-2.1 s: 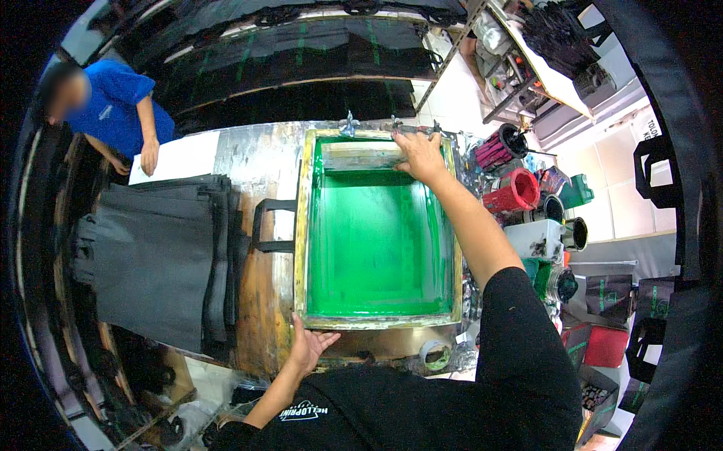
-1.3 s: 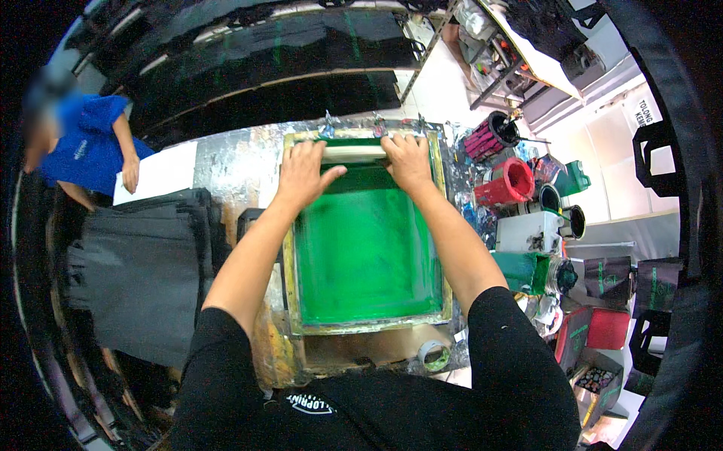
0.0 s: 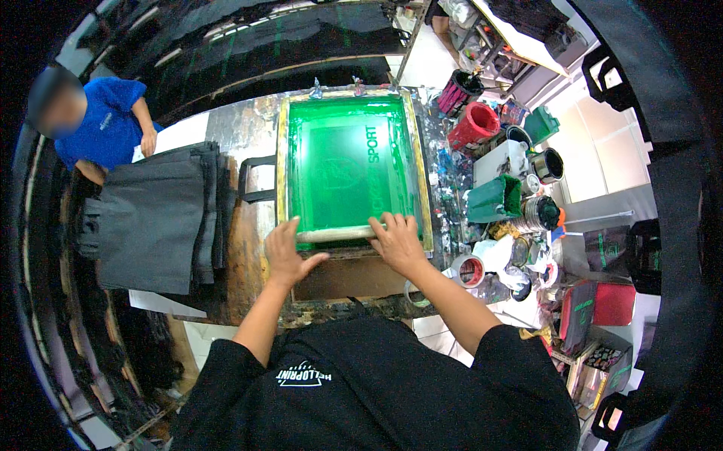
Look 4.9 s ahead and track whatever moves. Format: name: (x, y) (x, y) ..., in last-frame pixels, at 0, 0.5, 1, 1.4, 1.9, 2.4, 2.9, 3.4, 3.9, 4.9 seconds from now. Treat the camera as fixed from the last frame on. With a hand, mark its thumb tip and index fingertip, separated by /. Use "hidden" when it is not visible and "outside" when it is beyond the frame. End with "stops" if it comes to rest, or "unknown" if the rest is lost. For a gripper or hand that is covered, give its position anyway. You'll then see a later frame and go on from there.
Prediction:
wooden squeegee: (341, 235) (346, 241) (322, 97) (327, 58) (317, 58) (319, 56) (325, 58) (321, 58) (322, 61) (327, 55)
screen printing frame with green ink: (351, 171) (353, 176) (345, 136) (351, 100) (340, 98) (335, 88) (337, 90) (330, 88) (339, 94) (348, 94)
black tote bag: (258, 180) (258, 180) (258, 180) (348, 179) (255, 184) (170, 195) (94, 123) (94, 123) hidden hidden
black tote bag: (149, 223) (149, 223) (149, 223) (149, 223) (149, 223) (149, 223) (147, 229) (142, 218) (294, 184) (350, 180)
left hand: (325, 253)/(296, 220) (296, 276)/(273, 247) (251, 172)/(202, 157) (297, 232)/(276, 226) (161, 182)/(157, 181) (119, 259)/(110, 268) (186, 276)/(162, 259) (153, 250)/(154, 246) (356, 217)/(339, 196) (389, 270)/(377, 222)
right hand: (377, 242)/(371, 223) (385, 252)/(377, 233) (343, 101)/(379, 81) (347, 56)/(387, 46) (344, 52)/(384, 44) (356, 51)/(394, 45) (366, 54)/(398, 44) (360, 56)/(396, 51) (356, 59)/(394, 53) (347, 48)/(389, 40)

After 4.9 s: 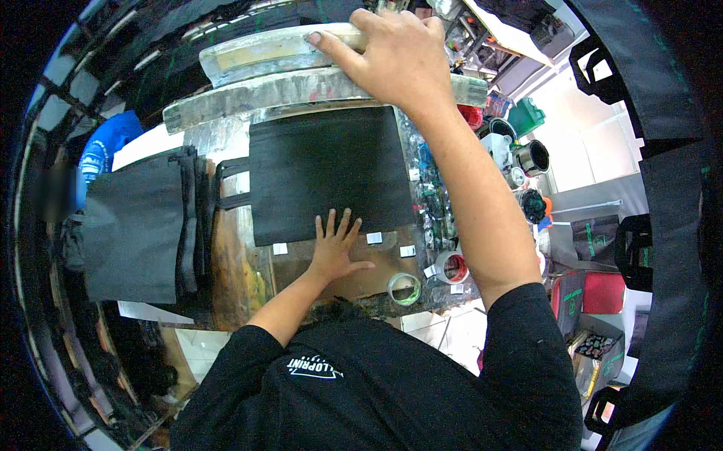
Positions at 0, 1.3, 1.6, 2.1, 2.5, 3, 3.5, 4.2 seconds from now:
wooden squeegee: (296, 52) (339, 209) (322, 218) (315, 123) (315, 99) (315, 109) (318, 167) (319, 237)
screen printing frame with green ink: (322, 90) (330, 166) (325, 168) (334, 178) (334, 175) (328, 172) stops
black tote bag: (330, 177) (234, 179) stops
left hand: (372, 267)/(358, 219) (262, 245)/(291, 240) (250, 253)/(280, 250) (253, 257)/(282, 262) (266, 256)/(294, 293) (304, 112)/(285, 106) (307, 175)/(285, 171) (295, 258)/(266, 228)
right hand: (316, 43)/(362, 33) (381, 225)/(378, 194) (364, 228)/(354, 204) (347, 133)/(341, 109) (345, 107)/(340, 82) (345, 115)/(336, 96) (349, 164)/(343, 158) (358, 237)/(352, 226)

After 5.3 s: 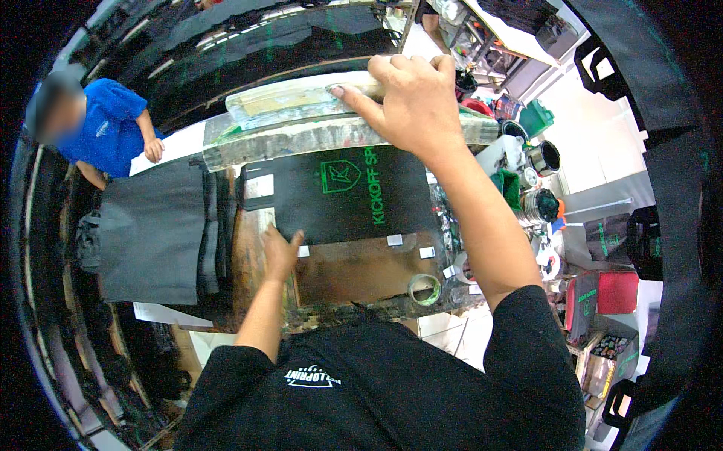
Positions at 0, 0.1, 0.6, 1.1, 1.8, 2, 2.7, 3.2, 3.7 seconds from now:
wooden squeegee: (311, 98) (315, 88) (311, 58) (314, 65) (325, 72) (326, 72) (325, 75) (309, 60) (317, 65)
screen printing frame with green ink: (345, 133) (347, 124) (341, 102) (333, 93) (336, 95) (336, 95) (348, 103) (345, 97) (337, 96)
black tote bag: (352, 194) (350, 187) (237, 168) (33, 264) (33, 264) (33, 264) (33, 264) hidden hidden
black tote bag: (152, 235) (152, 235) (152, 235) (152, 235) (140, 260) (141, 254) (311, 192) (352, 176) (345, 181)
left hand: (298, 235)/(267, 220) (303, 239)/(276, 227) (189, 187)/(192, 190) (145, 244)/(135, 247) (187, 266)/(176, 254) (178, 262)/(175, 255) (359, 268)/(343, 226) (386, 265)/(376, 216) (377, 229)/(350, 201)
right hand: (339, 94)/(379, 80) (340, 85)/(382, 70) (347, 47)/(391, 47) (355, 52)/(392, 50) (367, 64)/(394, 52) (371, 67)/(397, 57) (363, 67)/(404, 66) (339, 48)/(384, 44) (354, 59)/(391, 49)

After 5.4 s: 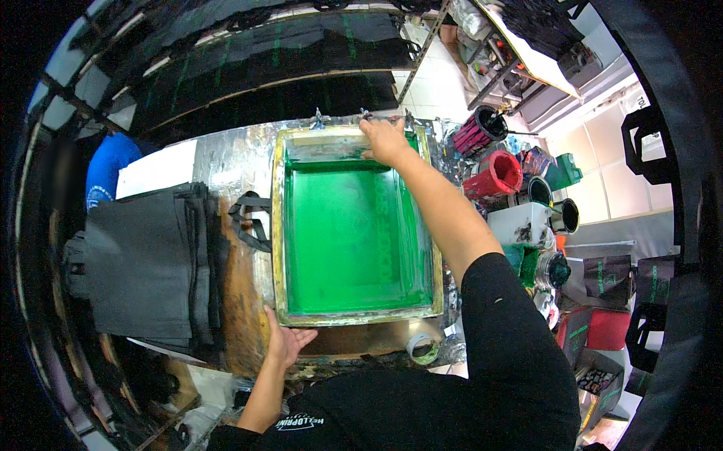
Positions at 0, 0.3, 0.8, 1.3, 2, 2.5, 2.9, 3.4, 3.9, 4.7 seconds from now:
wooden squeegee: (337, 147) (337, 139) (346, 157) (349, 235) (349, 292) (347, 304) (339, 218) (335, 154) (323, 132) (332, 155)
screen printing frame with green ink: (357, 228) (357, 225) (357, 225) (357, 225) (357, 225) (356, 231) (359, 209) (365, 173) (350, 156) (361, 165)
black tote bag: (251, 221) (251, 221) (251, 221) (251, 221) (251, 221) (251, 221) (251, 221) (358, 223) (243, 225) (138, 209)
left hand: (266, 305)/(302, 318) (295, 247)/(285, 252) (335, 164)/(309, 155) (341, 244)/(316, 234) (328, 308)/(305, 282) (292, 322)/(270, 297) (263, 263)/(218, 229) (294, 269)/(275, 261) (130, 233)/(136, 240) (182, 323)/(153, 305)
right hand: (367, 155)/(365, 127) (373, 146)/(369, 127) (376, 159)/(368, 147) (384, 234)/(378, 225) (384, 296)/(382, 281) (377, 317)/(384, 296) (375, 237)/(423, 208) (378, 166)/(436, 139) (381, 131)/(435, 118) (389, 167)/(441, 154)

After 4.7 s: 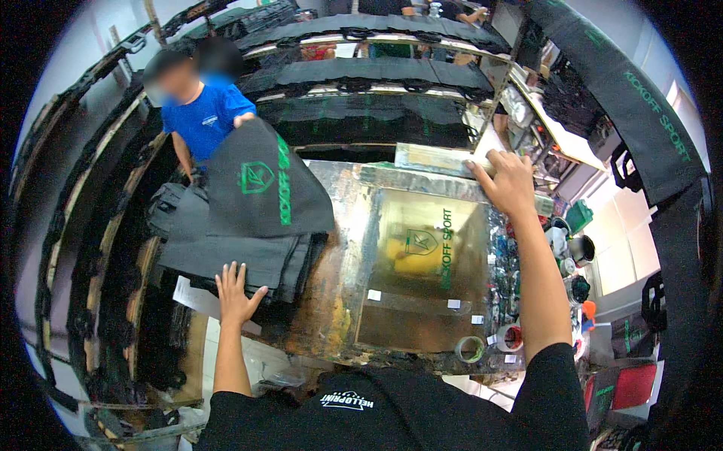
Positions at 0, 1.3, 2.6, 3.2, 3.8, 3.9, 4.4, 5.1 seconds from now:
wooden squeegee: (443, 160) (446, 157) (430, 251) (434, 271) (429, 258) (432, 247) (423, 204) (427, 185)
screen printing frame with green ink: (446, 185) (447, 184) (437, 228) (431, 243) (428, 244) (430, 243) (427, 252) (425, 255)
black tote bag: (226, 248) (395, 241) (345, 230) stops
left hand: (261, 286)/(238, 263) (426, 315)/(419, 283) (342, 261)/(372, 259) (346, 286)/(371, 293) (349, 288)/(369, 297) (347, 289)/(367, 299) (345, 295)/(365, 307) (355, 295)/(363, 334)
right hand: (470, 165)/(493, 167) (468, 160)/(490, 161) (464, 263)/(467, 243) (461, 287)/(465, 263) (459, 271)/(457, 249) (459, 259)/(457, 238) (450, 211)/(446, 191) (451, 196)/(449, 175)

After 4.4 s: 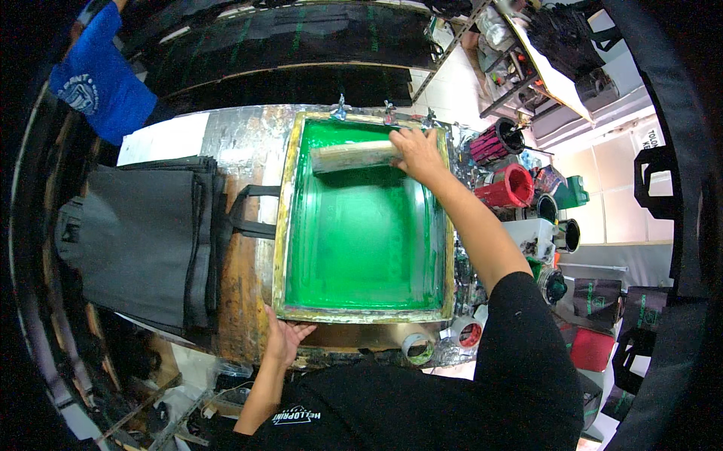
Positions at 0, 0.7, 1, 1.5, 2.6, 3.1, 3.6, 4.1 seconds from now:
wooden squeegee: (359, 156) (364, 131) (370, 138) (372, 159) (357, 286) (351, 297) (373, 228) (376, 152)
screen printing frame with green ink: (365, 220) (364, 217) (367, 218) (367, 218) (367, 218) (365, 220) (379, 213) (385, 177)
black tote bag: (253, 212) (253, 212) (253, 212) (253, 212) (253, 212) (253, 212) (253, 212) (366, 218)
left hand: (263, 302)/(294, 299) (280, 288)/(298, 325) (330, 210)/(310, 196) (362, 165)/(340, 153) (349, 301)/(332, 283) (293, 308)/(273, 280) (280, 264)/(227, 220) (297, 269)/(273, 251)
right hand: (396, 164)/(392, 138) (399, 145)/(397, 117) (404, 154)/(402, 132) (398, 172)/(394, 155) (387, 294)/(384, 279) (386, 312)/(382, 296) (411, 250)/(448, 221) (431, 170)/(481, 151)

